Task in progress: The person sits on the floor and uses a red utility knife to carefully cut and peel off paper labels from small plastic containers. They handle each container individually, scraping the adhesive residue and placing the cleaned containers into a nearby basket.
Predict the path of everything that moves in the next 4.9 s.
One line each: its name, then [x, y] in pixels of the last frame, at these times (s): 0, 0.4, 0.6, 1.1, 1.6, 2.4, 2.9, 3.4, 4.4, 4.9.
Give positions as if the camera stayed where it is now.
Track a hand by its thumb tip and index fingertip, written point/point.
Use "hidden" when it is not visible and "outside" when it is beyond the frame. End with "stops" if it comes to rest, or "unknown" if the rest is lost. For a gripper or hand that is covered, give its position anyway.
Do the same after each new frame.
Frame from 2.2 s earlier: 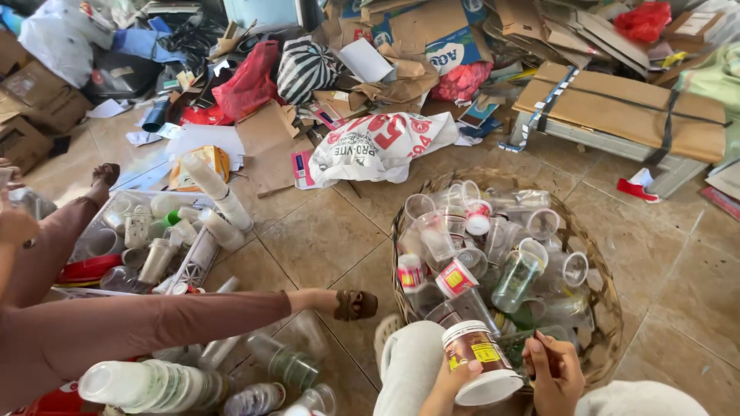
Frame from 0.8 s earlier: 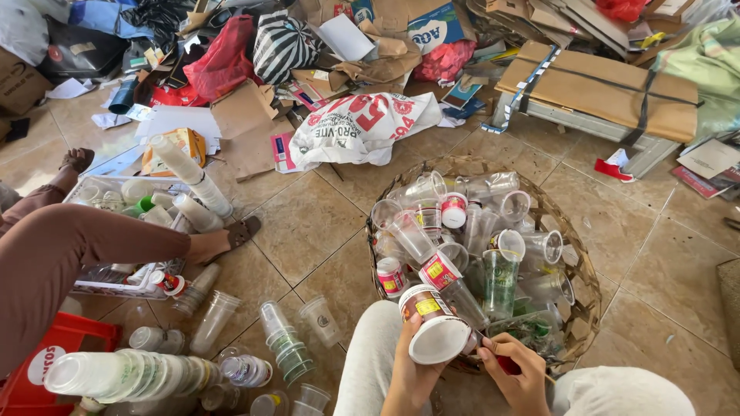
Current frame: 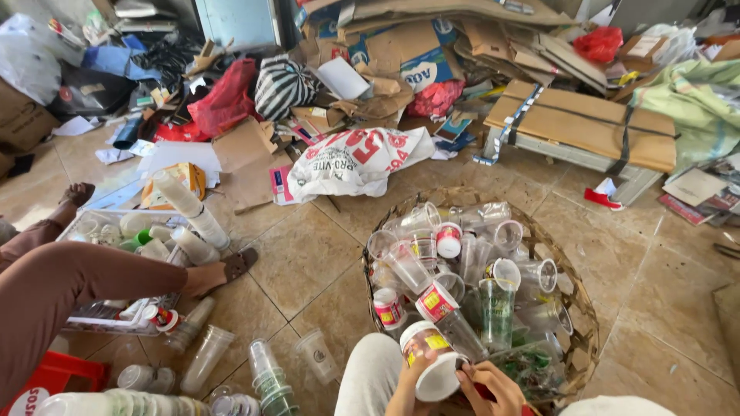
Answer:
white plastic tub with brown and yellow label: [431, 358] [424, 364] [418, 362] [416, 362] [419, 361] [440, 364] [466, 359] [466, 356] [404, 336] [399, 339]
red utility knife: [499, 393] [505, 402] [504, 400] [504, 403] [505, 404] [496, 413] [509, 404] [509, 403] [579, 409] [517, 393]
left hand: [426, 358]/[430, 347] [424, 361]/[420, 345] [412, 357]/[418, 347] [408, 359]/[417, 351] [411, 359]/[424, 353] [426, 352]/[448, 353] [456, 354]/[475, 348] [451, 346]/[472, 346] [395, 328]/[408, 326] [394, 331]/[408, 331]
right hand: [458, 380]/[470, 384] [450, 384]/[459, 383] [449, 387]/[462, 391] [446, 391]/[453, 388] [449, 394]/[459, 394] [457, 391]/[469, 395] [482, 383]/[493, 388] [479, 383]/[490, 387] [524, 382]/[542, 378] [466, 361]/[484, 362]

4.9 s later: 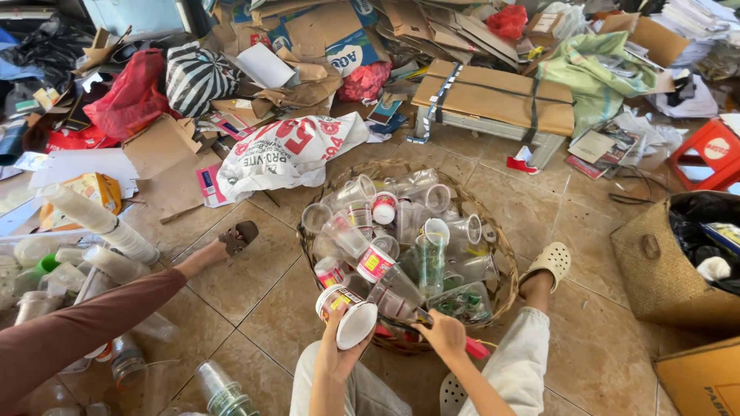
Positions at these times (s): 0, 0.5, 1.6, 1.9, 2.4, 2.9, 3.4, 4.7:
white plastic tub with brown and yellow label: [346, 315] [334, 322] [359, 318] [356, 321] [354, 323] [373, 340] [372, 341] [355, 341]
red utility knife: [462, 341] [475, 354] [477, 362] [488, 373] [465, 349] [472, 374] [472, 374] [474, 380]
round woven basket of plastic cups: [408, 254] [404, 251] [397, 259] [405, 271] [398, 259] [395, 263] stops
left hand: [339, 308]/[354, 306] [325, 316]/[340, 312] [349, 316]/[367, 308] [343, 313]/[360, 302] [343, 317]/[361, 310] [364, 337]/[376, 328] [362, 339]/[374, 329] [344, 340]/[355, 325]
right hand: [415, 323]/[431, 320] [413, 340]/[434, 323] [419, 342]/[447, 350] [428, 348]/[457, 354] [420, 338]/[447, 345] [414, 355]/[439, 356] stops

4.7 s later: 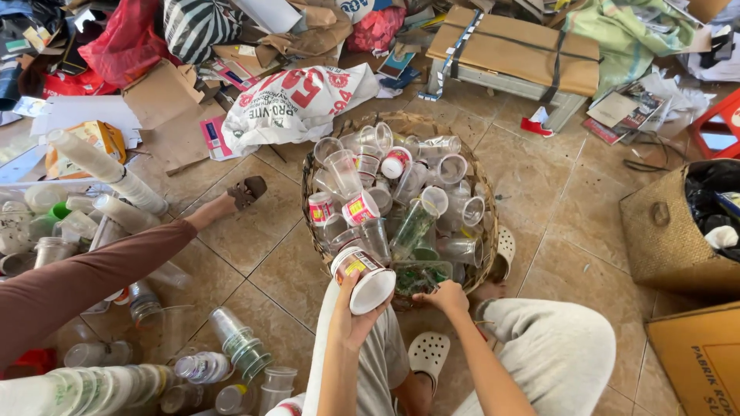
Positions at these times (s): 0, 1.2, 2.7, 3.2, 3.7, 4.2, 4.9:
white plastic tub with brown and yellow label: [363, 278] [375, 260] [387, 287] [389, 287] [398, 284] [331, 272] [326, 268]
red utility knife: [472, 326] [427, 271] [420, 296] [423, 300] [440, 313] [454, 324] [434, 312]
left hand: [354, 276]/[364, 265] [359, 253]/[376, 247] [396, 293]/[397, 279] [402, 297]/[391, 279] [408, 298]/[379, 265] [327, 273]/[335, 261] [323, 269]/[331, 256]
right hand: [413, 298]/[439, 303] [419, 273]/[418, 253] [417, 284]/[413, 293] [423, 281]/[415, 287] [411, 291]/[408, 284] [436, 293]/[443, 268] [419, 306]/[431, 290]

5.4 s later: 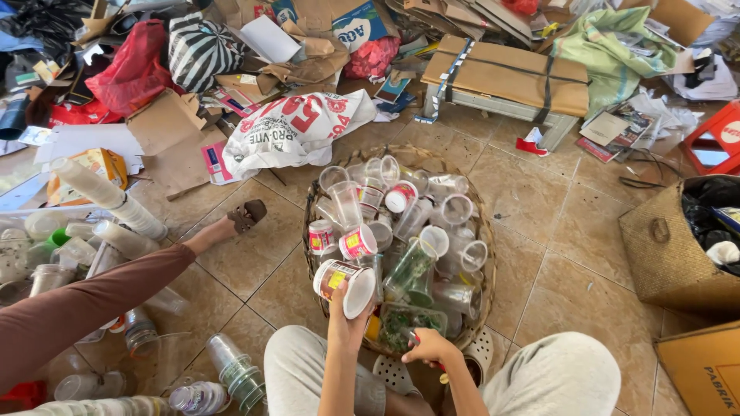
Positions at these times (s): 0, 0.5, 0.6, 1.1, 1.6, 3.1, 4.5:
white plastic tub with brown and yellow label: [343, 285] [344, 286] [344, 286] [337, 287] [335, 288] [341, 290] [400, 295]
red utility knife: [425, 350] [455, 344] [453, 339] hidden hidden [470, 336] [441, 321]
left hand: [340, 287]/[350, 276] [340, 287]/[351, 276] [340, 286]/[351, 275] [333, 287]/[343, 277] [326, 287]/[337, 279] [331, 286]/[342, 281] [390, 301]/[410, 286]
right hand: [408, 359]/[413, 346] [439, 321]/[449, 318] [440, 319]/[451, 313] [442, 315]/[439, 310] [442, 318]/[440, 309] [425, 338]/[428, 339] [421, 315]/[430, 319]

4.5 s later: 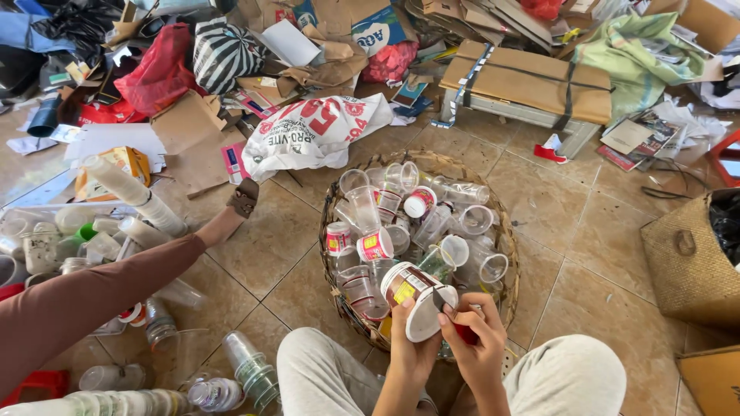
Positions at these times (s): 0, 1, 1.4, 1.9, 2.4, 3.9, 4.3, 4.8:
white plastic tub with brown and yellow label: [417, 298] [406, 311] [397, 312] [383, 289] [419, 298] outside outside outside
red utility knife: [460, 326] [462, 335] [461, 348] [475, 335] [465, 341] [415, 350] [403, 354] [423, 354]
left hand: [407, 304]/[427, 289] [442, 327]/[368, 282] [423, 327]/[365, 276] [377, 300]/[393, 268] [426, 317]/[431, 280] outside outside outside
right hand: [439, 319]/[449, 324] [461, 323]/[462, 330] [463, 319]/[465, 330] [472, 318]/[471, 311] [446, 336]/[449, 317] [406, 317]/[399, 305] [392, 321]/[386, 310] [413, 321]/[409, 310]

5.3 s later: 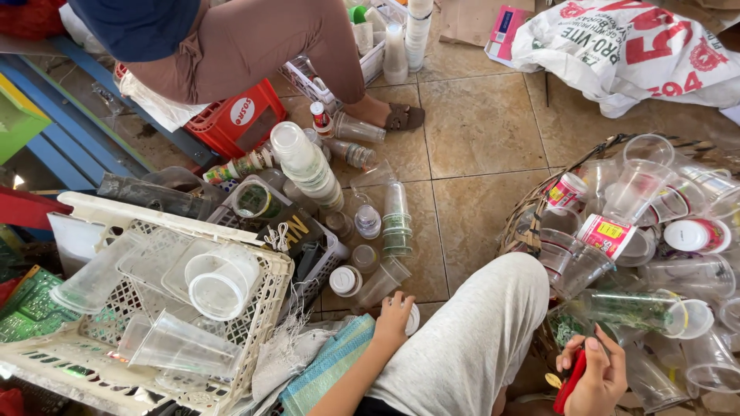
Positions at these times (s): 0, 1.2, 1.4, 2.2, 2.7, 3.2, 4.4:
white plastic tub with brown and yellow label: [408, 317] [403, 270] stops
red utility knife: [573, 377] [588, 387] [589, 388] [579, 379] [569, 374] [586, 382] outside
clear plastic tray of green scraps: [567, 327] [567, 327] [567, 327] [567, 327] [567, 327] [567, 327] [570, 353]
small white plastic tub with yellow sticker: [345, 281] [345, 281] [345, 281] [358, 270] [353, 277] [353, 276] hidden
left hand: [403, 325]/[414, 302] [398, 284]/[405, 250] [398, 281]/[400, 244] [361, 281]/[355, 253] [342, 290]/[350, 263] [352, 288]/[349, 267] [547, 361]/[548, 352]
right hand: [593, 345]/[597, 332] [610, 353]/[612, 336] [615, 355]/[618, 338] [599, 344]/[600, 328] [583, 335]/[583, 318] [602, 349]/[603, 332] [569, 381]/[566, 379]

